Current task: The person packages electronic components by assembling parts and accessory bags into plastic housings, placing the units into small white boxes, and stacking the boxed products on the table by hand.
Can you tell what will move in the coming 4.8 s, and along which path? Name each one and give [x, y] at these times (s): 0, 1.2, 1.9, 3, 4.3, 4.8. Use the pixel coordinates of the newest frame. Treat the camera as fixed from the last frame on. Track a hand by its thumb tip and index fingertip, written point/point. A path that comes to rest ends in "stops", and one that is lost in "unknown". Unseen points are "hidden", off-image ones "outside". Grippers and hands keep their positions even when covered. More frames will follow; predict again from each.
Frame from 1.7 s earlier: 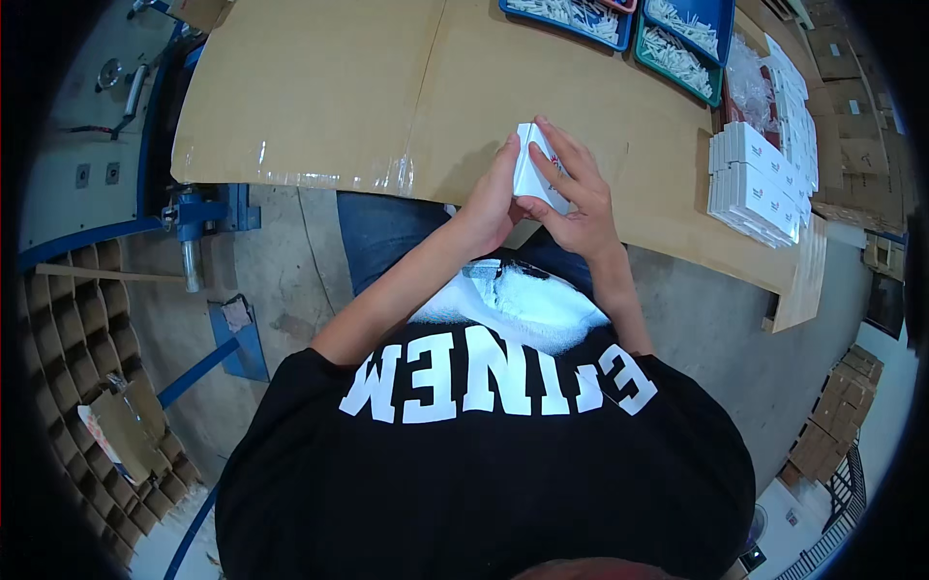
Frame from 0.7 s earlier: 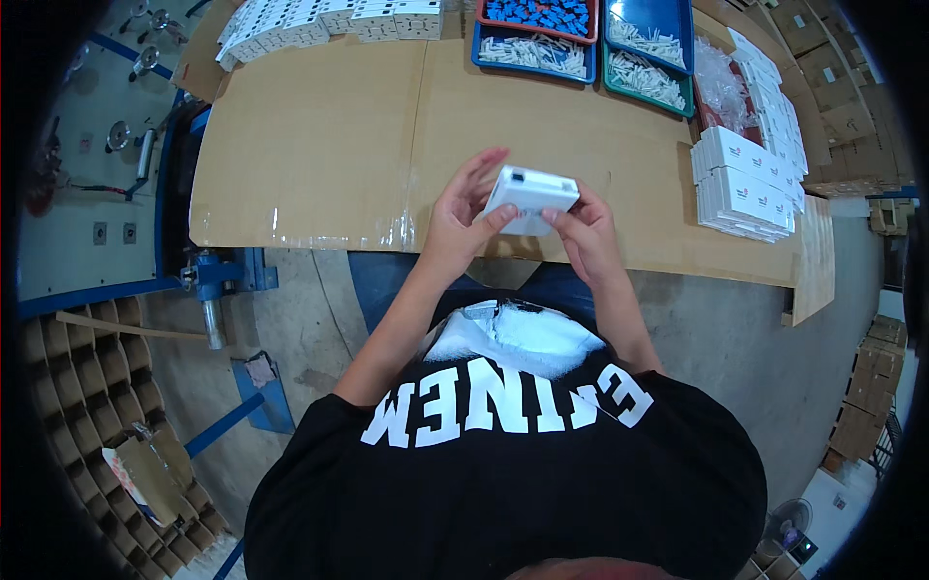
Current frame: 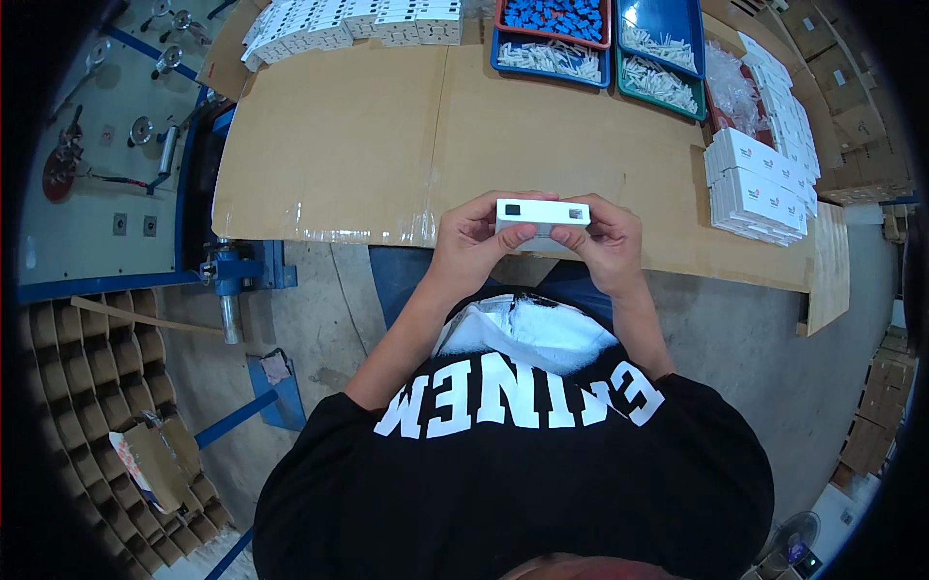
small white box with dark end marks: [543, 220] [438, 69] outside outside hidden hidden
left hand: [534, 233]/[540, 199] [353, 169]/[358, 136] [358, 160]/[355, 152] [364, 165]/[356, 162] [351, 162]/[336, 156] [462, 253]/[435, 213]
right hand: [551, 239]/[551, 209] [456, 66]/[453, 48] outside outside [729, 226]/[727, 222] [794, 188]/[801, 202]

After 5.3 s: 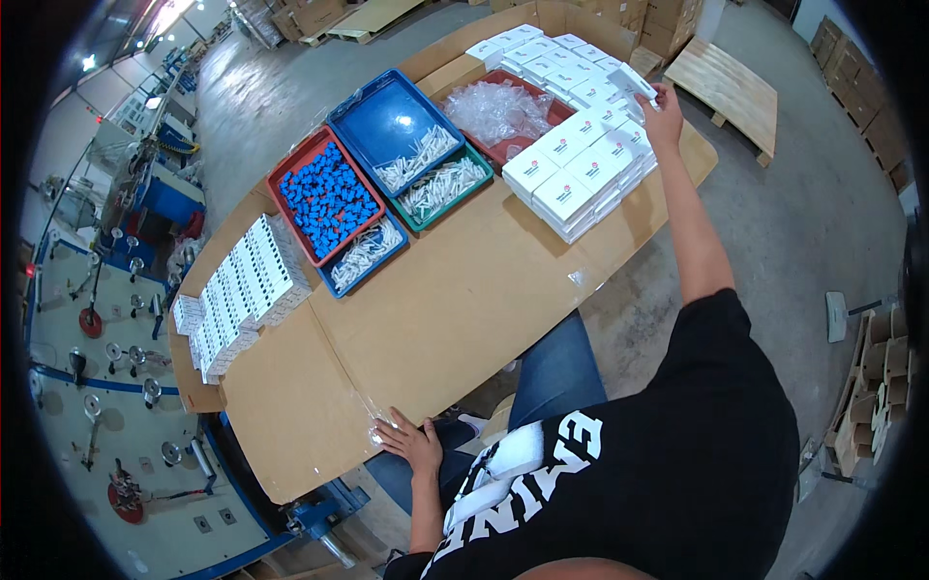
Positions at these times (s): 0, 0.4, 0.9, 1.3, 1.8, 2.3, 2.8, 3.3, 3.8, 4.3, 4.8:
white box lid with logo: [639, 81] [559, 158] [419, 389] [414, 402] [410, 401] [412, 400] [395, 395] [387, 398] [384, 399] [394, 402] [388, 411]
white box base with insert tray: [637, 87] [561, 162] [414, 396] [410, 406] [406, 403] [410, 402] [391, 400] [384, 400] [381, 402] [394, 407] [388, 415]
right hand: [637, 94]/[649, 87] [585, 159]/[588, 132] [430, 376]/[416, 352] [419, 430]/[389, 392] [415, 430]/[397, 387] [416, 423]/[397, 387] [403, 412]/[386, 379] [411, 418]/[391, 393] [408, 416]/[393, 393] [389, 405]/[394, 390] [387, 417]/[384, 400]

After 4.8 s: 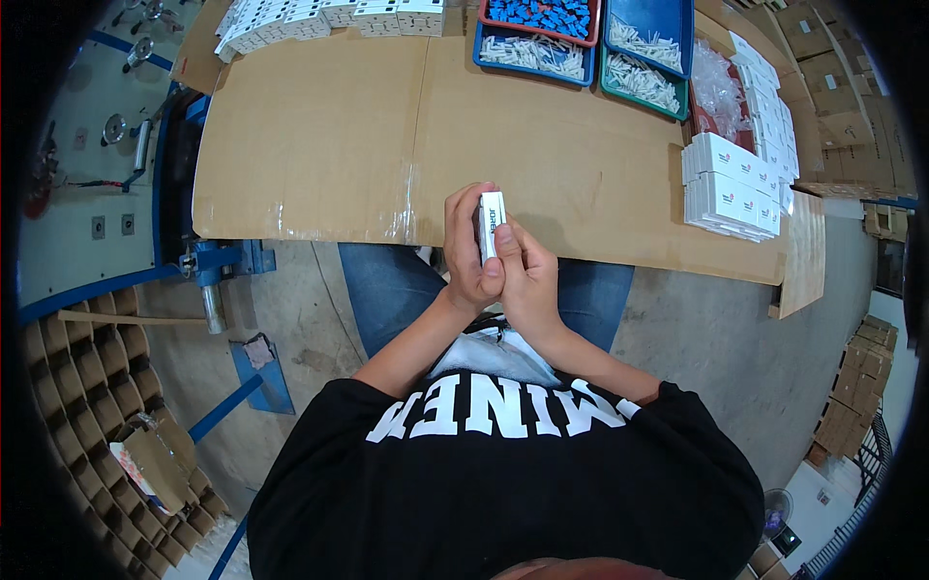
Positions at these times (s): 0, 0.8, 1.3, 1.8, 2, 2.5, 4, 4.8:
white box lid with logo: [498, 220] [496, 204] [523, 217] [537, 204] [538, 200] [518, 168] [527, 182] [538, 186]
white box base with insert tray: [489, 225] [479, 204] [509, 218] [522, 207] [524, 205] [501, 167] [519, 184] [527, 192]
left hand: [500, 253]/[483, 185] [471, 192]/[476, 154] [493, 190]/[530, 184] [504, 183]/[538, 190] [508, 183]/[542, 193] [506, 161]/[515, 149] [532, 199]/[512, 137] [547, 223]/[512, 145]
right hand: [499, 228]/[489, 203] [509, 251]/[519, 186] [507, 267]/[519, 178] [549, 248]/[536, 167] [561, 237]/[538, 163] [541, 202]/[539, 143] [530, 183]/[531, 146] [562, 174]/[551, 143]

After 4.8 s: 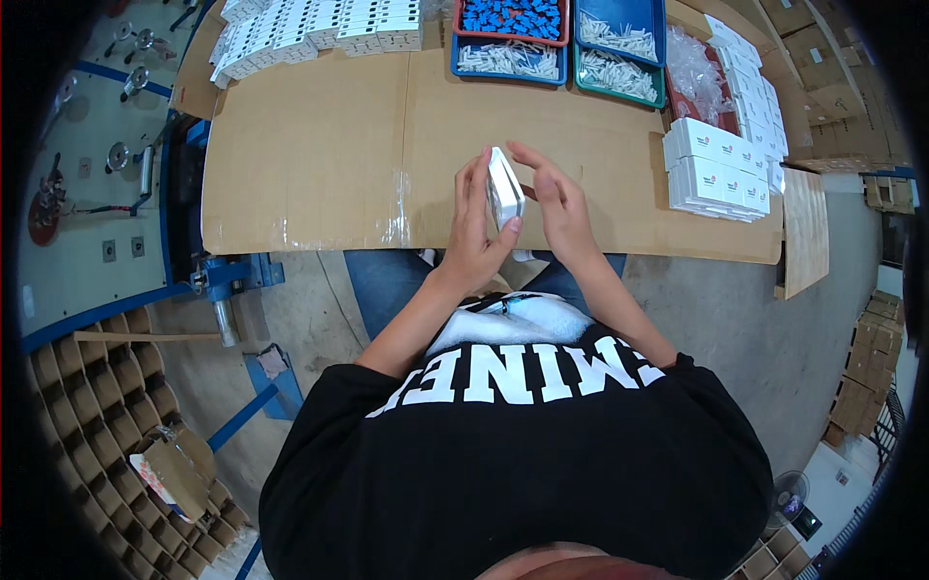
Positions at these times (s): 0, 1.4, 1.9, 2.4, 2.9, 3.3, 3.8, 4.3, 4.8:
white box lid with logo: [509, 186] [498, 174] [488, 185] [495, 182] [483, 160] [499, 189] [507, 193] [486, 165] [489, 171]
white box base with insert tray: [499, 191] [484, 171] [479, 188] [483, 191] [471, 164] [483, 185] [493, 197] [470, 166] [479, 174]
left hand: [520, 218]/[483, 150] [501, 201]/[483, 134] [504, 236]/[473, 144] [492, 218]/[476, 153] [498, 195]/[453, 128] [467, 163]/[506, 154] [479, 176]/[515, 176] [463, 158]/[486, 150] [477, 169]/[501, 172]
right hand: [529, 172]/[519, 144] [507, 200]/[503, 147] [486, 182]/[482, 159] [499, 194]/[482, 169] [513, 163]/[487, 157] [491, 222]/[495, 153] [519, 227]/[502, 160] [504, 192]/[496, 149] [500, 197]/[495, 163]

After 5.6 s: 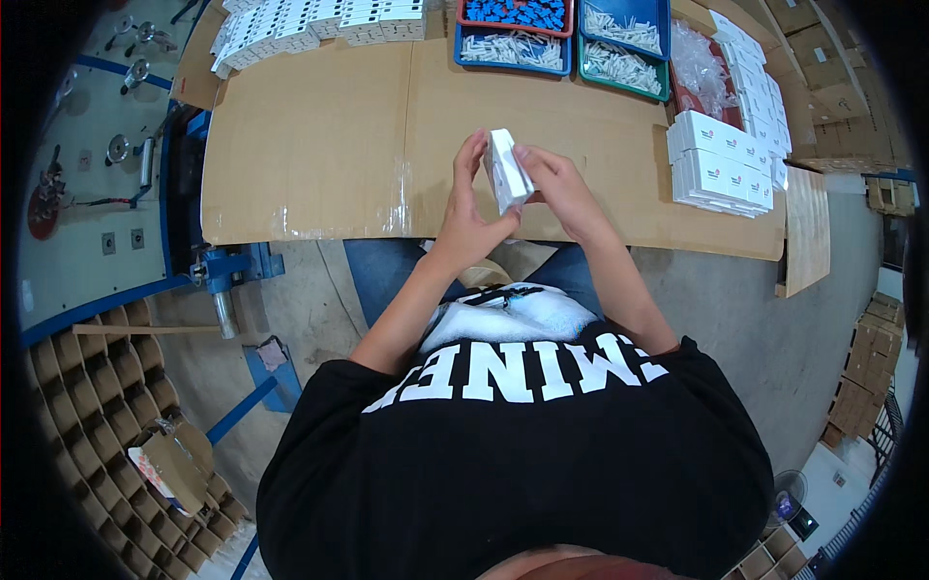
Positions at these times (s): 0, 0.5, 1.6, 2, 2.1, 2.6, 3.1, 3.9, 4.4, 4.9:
white box lid with logo: [512, 168] [492, 168] [488, 165] [494, 171] [491, 165] [497, 166] [510, 171] [488, 165] [488, 166] [501, 156]
white box base with insert tray: [502, 173] [482, 168] [478, 171] [482, 183] [479, 172] [479, 168] [493, 173] [474, 166] [478, 169] [491, 160]
left hand: [512, 203]/[481, 132] [497, 180]/[472, 139] [490, 196]/[476, 140] [486, 203]/[476, 145] [490, 194]/[471, 135] [470, 149]/[492, 133] [483, 157]/[518, 155] [465, 151]/[497, 151] [467, 154]/[496, 154] [490, 159]/[470, 139]
right hand: [519, 151]/[503, 157] [498, 198]/[500, 155] [488, 173]/[473, 161] [499, 179]/[474, 169] [502, 167]/[475, 163] [491, 210]/[506, 124] [510, 210]/[505, 132] [495, 198]/[492, 147] [497, 192]/[493, 152] [510, 170]/[502, 147]

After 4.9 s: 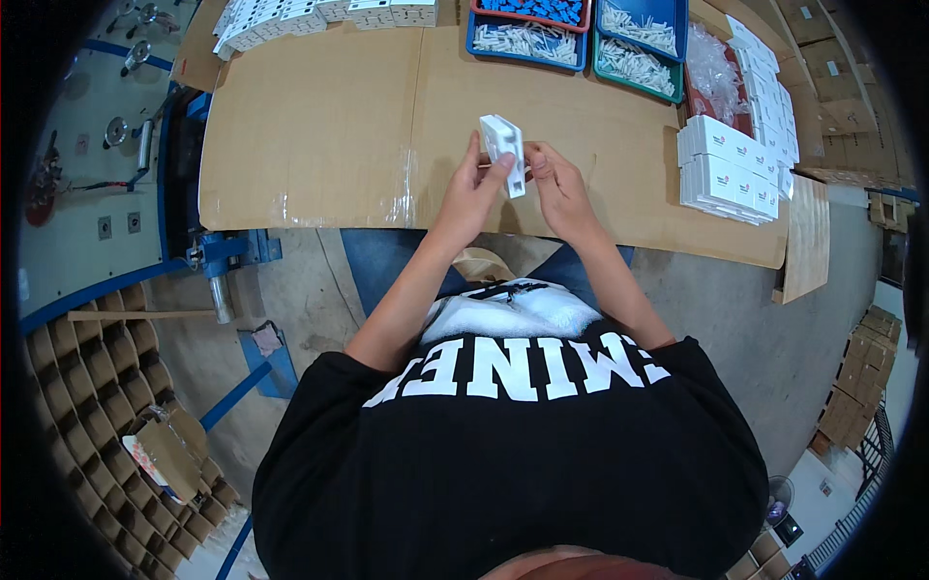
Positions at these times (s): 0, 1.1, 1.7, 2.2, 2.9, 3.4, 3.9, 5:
white box lid with logo: [509, 151] [507, 170] [496, 150] [495, 151] [506, 154] [509, 158] [547, 142] [562, 150]
white box base with insert tray: [499, 154] [494, 176] [485, 150] [483, 155] [491, 158] [499, 166] [509, 170] [498, 142]
left hand: [499, 153]/[478, 131] [482, 143]/[512, 150] [493, 158]/[472, 118] [497, 172]/[473, 122] [496, 156]/[504, 150] [503, 163]/[509, 161] [513, 170]/[505, 148] [500, 171]/[477, 118]
right hand: [520, 166]/[512, 141] [506, 197]/[504, 141] [502, 180]/[504, 145] [511, 180]/[506, 144] [509, 175]/[513, 139] [522, 168]/[515, 148] [563, 146]/[554, 150] [560, 165]/[568, 147]

